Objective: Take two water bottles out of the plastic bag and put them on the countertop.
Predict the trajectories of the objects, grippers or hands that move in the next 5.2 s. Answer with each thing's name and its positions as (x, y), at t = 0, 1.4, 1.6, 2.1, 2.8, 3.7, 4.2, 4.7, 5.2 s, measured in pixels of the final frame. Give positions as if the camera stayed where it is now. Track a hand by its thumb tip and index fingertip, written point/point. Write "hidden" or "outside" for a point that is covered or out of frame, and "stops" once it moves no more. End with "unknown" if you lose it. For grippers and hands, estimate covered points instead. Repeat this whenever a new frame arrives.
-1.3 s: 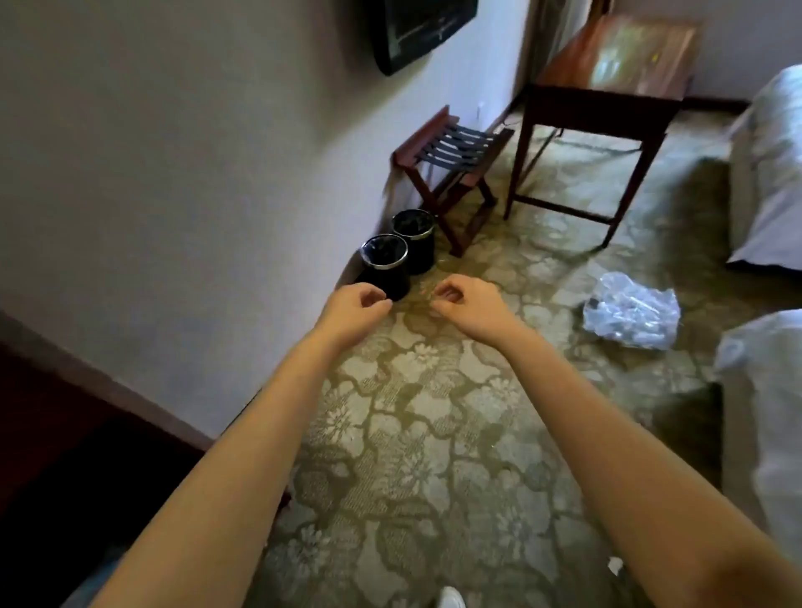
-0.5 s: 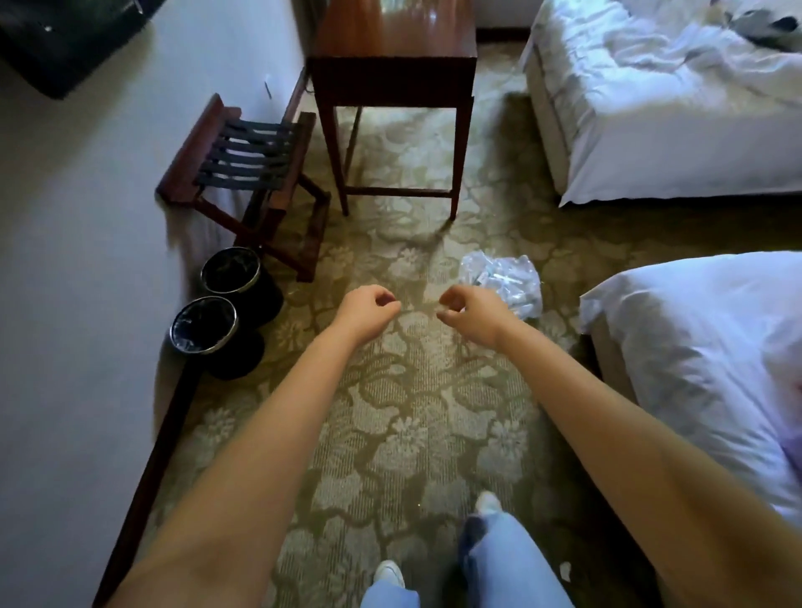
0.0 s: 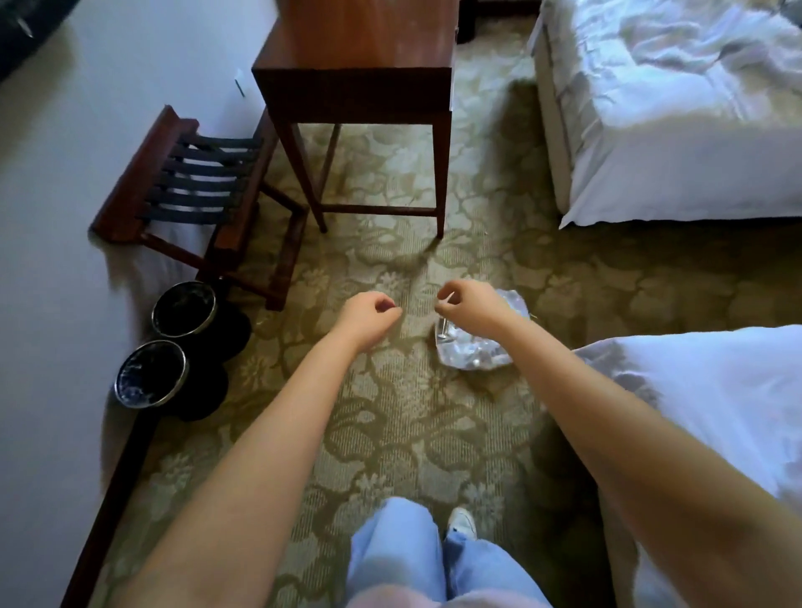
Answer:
clear water bottle with white cap: hidden hidden hidden (455, 318) (446, 281) (424, 297) (414, 322) (415, 324) (403, 308)
clear water bottle with white cap: hidden hidden hidden hidden (461, 312) (461, 312) (461, 312) (447, 317) (422, 292)
left hand: (399, 305)/(398, 306) (447, 289)/(446, 293) (441, 295)/(440, 298) (434, 291)/(433, 292) (450, 296)/(444, 289) (430, 297)/(421, 287) (418, 317)/(406, 313) (416, 323)/(407, 316) (401, 310)/(395, 304)
right hand: (438, 301)/(438, 297) (464, 290)/(461, 289) (457, 310)/(454, 306) (459, 317)/(446, 310) (443, 275)/(441, 269) (439, 287)/(436, 288) (443, 314)/(436, 313) (450, 322)/(440, 314) (423, 304)/(420, 290)

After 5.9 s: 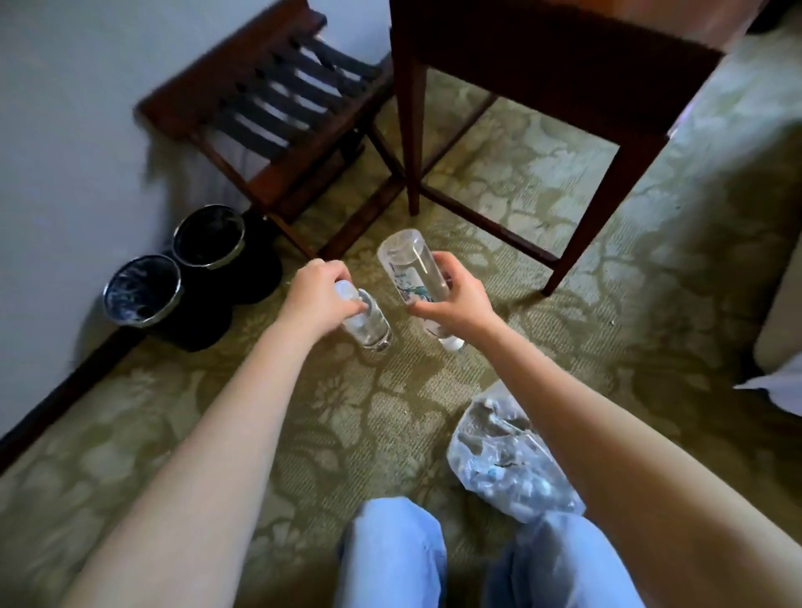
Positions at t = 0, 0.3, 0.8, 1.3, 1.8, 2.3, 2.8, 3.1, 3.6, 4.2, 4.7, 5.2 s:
clear water bottle with white cap: (363, 317) (182, 258) hidden hidden hidden hidden hidden hidden hidden hidden hidden hidden
clear water bottle with white cap: (420, 286) (272, 192) hidden hidden hidden hidden hidden hidden hidden hidden hidden hidden
left hand: (368, 302)/(350, 289) (211, 226)/(193, 196) outside unknown
right hand: (406, 306)/(421, 262) (261, 226)/(294, 111) outside unknown

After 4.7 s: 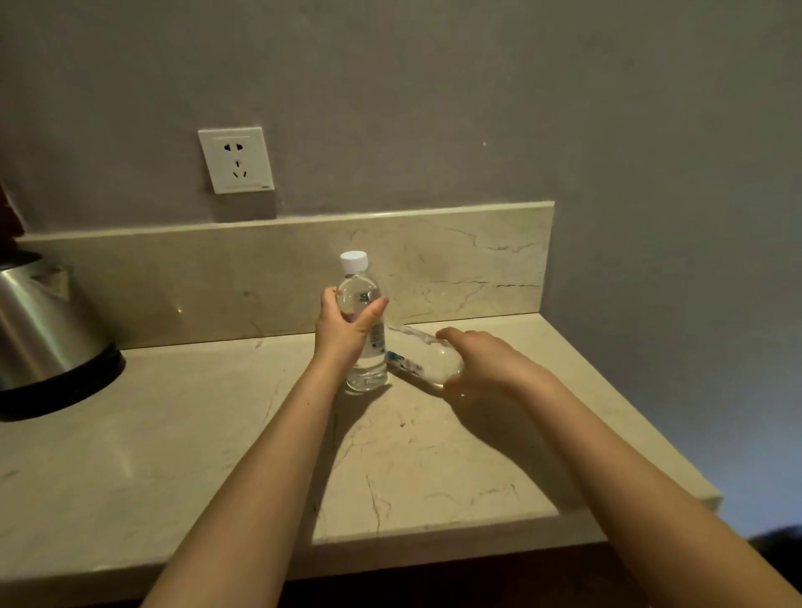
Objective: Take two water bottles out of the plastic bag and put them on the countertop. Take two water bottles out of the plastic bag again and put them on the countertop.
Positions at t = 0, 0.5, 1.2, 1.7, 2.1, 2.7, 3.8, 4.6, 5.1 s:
clear water bottle with white cap: (362, 325) (362, 325) (362, 325) (383, 319) (476, 287) (496, 278) (538, 289) hidden hidden
clear water bottle with white cap: (426, 359) (423, 315) (439, 314) (449, 310) (538, 279) (536, 274) (578, 284) hidden hidden
left hand: (384, 297)/(353, 291) (375, 289)/(347, 284) (381, 328)/(350, 301) (406, 340)/(375, 316) (493, 311)/(464, 291) (514, 306)/(486, 299) (606, 337)/(585, 327) outside outside
right hand: (442, 384)/(437, 340) (407, 256)/(420, 252) (436, 344)/(453, 296) (428, 353)/(460, 320) (501, 317)/(525, 289) (520, 323)/(522, 299) (660, 375)/(660, 372) outside unknown

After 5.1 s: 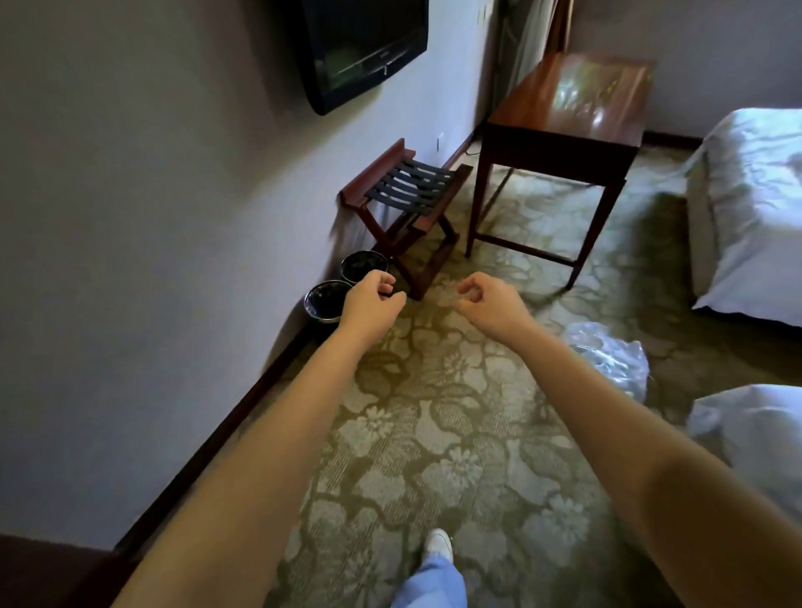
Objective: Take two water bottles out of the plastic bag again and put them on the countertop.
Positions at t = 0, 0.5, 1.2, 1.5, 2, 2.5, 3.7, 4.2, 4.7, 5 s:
clear water bottle with white cap: hidden hidden hidden hidden hidden (581, 351) (576, 320) (552, 325) (545, 336) (545, 337)
clear water bottle with white cap: hidden hidden hidden hidden hidden hidden hidden (577, 365) (570, 365) (570, 350)
left hand: (403, 290)/(396, 282) (510, 234)/(501, 230) (597, 220)/(587, 220) (585, 259)/(578, 261) (573, 323)/(569, 324) (578, 346)/(569, 345) (582, 329)/(573, 314) (559, 327)/(548, 318) (551, 340)/(541, 327) (552, 340)/(541, 327)
right hand: (452, 298)/(456, 292) (541, 240)/(542, 236) (618, 223)/(616, 223) (607, 264)/(606, 266) (591, 329)/(595, 333) (592, 348)/(590, 351) (577, 310)/(579, 301) (571, 363)/(574, 365) (560, 366)/(556, 362) (567, 355)/(560, 342)

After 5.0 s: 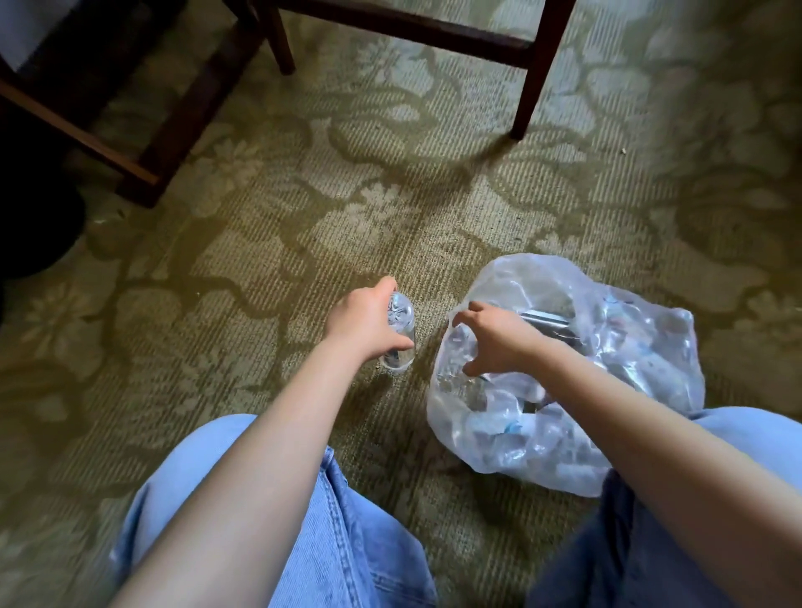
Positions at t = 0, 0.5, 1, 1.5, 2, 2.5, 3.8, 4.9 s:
clear water bottle with white cap: (396, 328) (376, 273) hidden hidden hidden hidden hidden hidden
clear water bottle with white cap: (476, 352) (487, 272) hidden hidden hidden hidden hidden hidden
left hand: (413, 339)/(389, 294) (401, 289)/(361, 228) unknown
right hand: (464, 373)/(456, 320) (468, 292)/(481, 231) unknown

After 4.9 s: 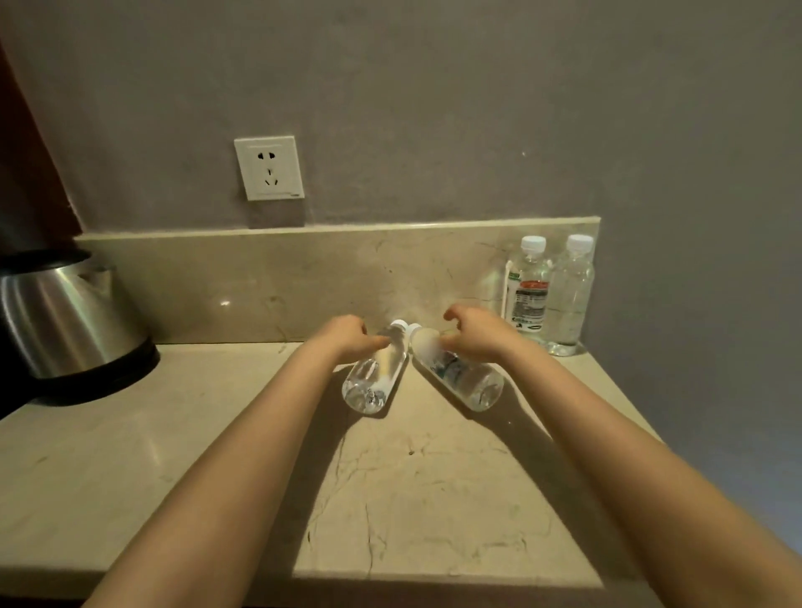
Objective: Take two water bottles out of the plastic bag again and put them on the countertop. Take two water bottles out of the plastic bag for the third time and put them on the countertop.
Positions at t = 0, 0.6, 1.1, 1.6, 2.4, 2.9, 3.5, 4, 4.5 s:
clear water bottle with white cap: (377, 370) (380, 366) (394, 320) (392, 325) (448, 298) (445, 299) (445, 299) hidden hidden
clear water bottle with white cap: (456, 369) (456, 337) (469, 316) (460, 314) (486, 296) (484, 295) (484, 295) hidden hidden
left hand: (389, 338)/(363, 348) (401, 339)/(376, 338) (408, 321)/(381, 297) (405, 357)/(385, 347) (463, 331)/(445, 329) (429, 319)/(414, 321) (509, 375)/(499, 363) outside outside
right hand: (430, 340)/(445, 316) (429, 318)/(458, 301) (450, 300)/(489, 277) (443, 335)/(472, 304) (484, 326)/(497, 324) (461, 326)/(464, 330) (574, 381)/(580, 376) outside unknown

